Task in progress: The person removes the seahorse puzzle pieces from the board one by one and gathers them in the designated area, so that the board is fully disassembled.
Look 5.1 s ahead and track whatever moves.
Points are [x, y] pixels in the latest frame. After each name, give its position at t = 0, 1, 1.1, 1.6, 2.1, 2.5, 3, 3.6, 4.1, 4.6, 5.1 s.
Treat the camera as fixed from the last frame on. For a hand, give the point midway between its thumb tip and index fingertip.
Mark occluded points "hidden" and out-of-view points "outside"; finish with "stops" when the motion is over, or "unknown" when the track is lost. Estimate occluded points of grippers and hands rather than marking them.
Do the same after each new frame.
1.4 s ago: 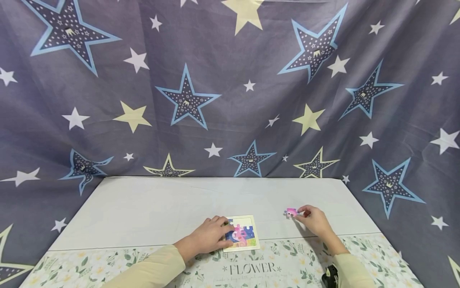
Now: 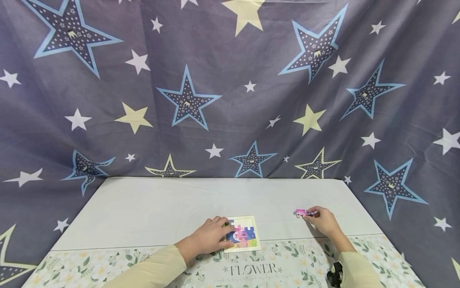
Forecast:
right hand: [302, 214] [300, 214] [300, 214] [300, 214] [301, 214] [298, 212] [285, 212] [270, 214] [260, 215] [248, 218] [239, 220]

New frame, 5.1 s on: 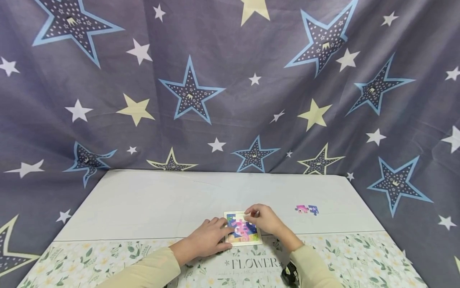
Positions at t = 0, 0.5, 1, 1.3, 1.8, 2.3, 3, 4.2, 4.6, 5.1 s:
green and blue puzzle piece: [231, 218] [231, 218] [231, 218] [231, 218] [231, 218] [231, 218] [231, 217] [233, 215] [237, 213] [244, 212]
right hand: [240, 215] [233, 218] [231, 220] [231, 221] [231, 221] [231, 221] [231, 219] [233, 216] [236, 214] [243, 213]

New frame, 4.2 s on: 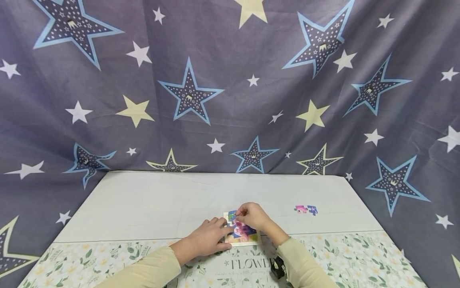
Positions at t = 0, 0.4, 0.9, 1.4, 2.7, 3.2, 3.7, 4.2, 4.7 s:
green and blue puzzle piece: [232, 215] [236, 213] [243, 212] [250, 210] [266, 210] [270, 209] [276, 209] [281, 209] [283, 210]
right hand: [232, 217] [236, 215] [243, 213] [250, 211] [265, 210] [270, 209] [275, 210] [280, 211] [283, 211]

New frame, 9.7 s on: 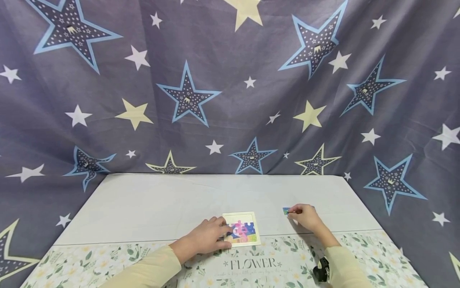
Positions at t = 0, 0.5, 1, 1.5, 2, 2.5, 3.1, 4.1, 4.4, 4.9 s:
right hand: [283, 213] [272, 216] [264, 218] [253, 221] [247, 225] stops

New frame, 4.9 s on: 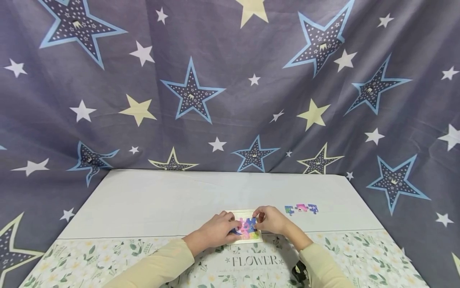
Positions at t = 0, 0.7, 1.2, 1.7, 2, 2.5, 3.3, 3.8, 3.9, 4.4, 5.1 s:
blue puzzle piece with pink tab: [251, 222] [257, 220] [264, 219] [270, 220] [274, 220] [280, 220] [291, 221] [299, 223] [301, 223] [310, 221] [316, 220]
right hand: [249, 222] [255, 219] [261, 219] [268, 219] [272, 219] [278, 219] [289, 221] [296, 222] [298, 223] [308, 222] [314, 220]

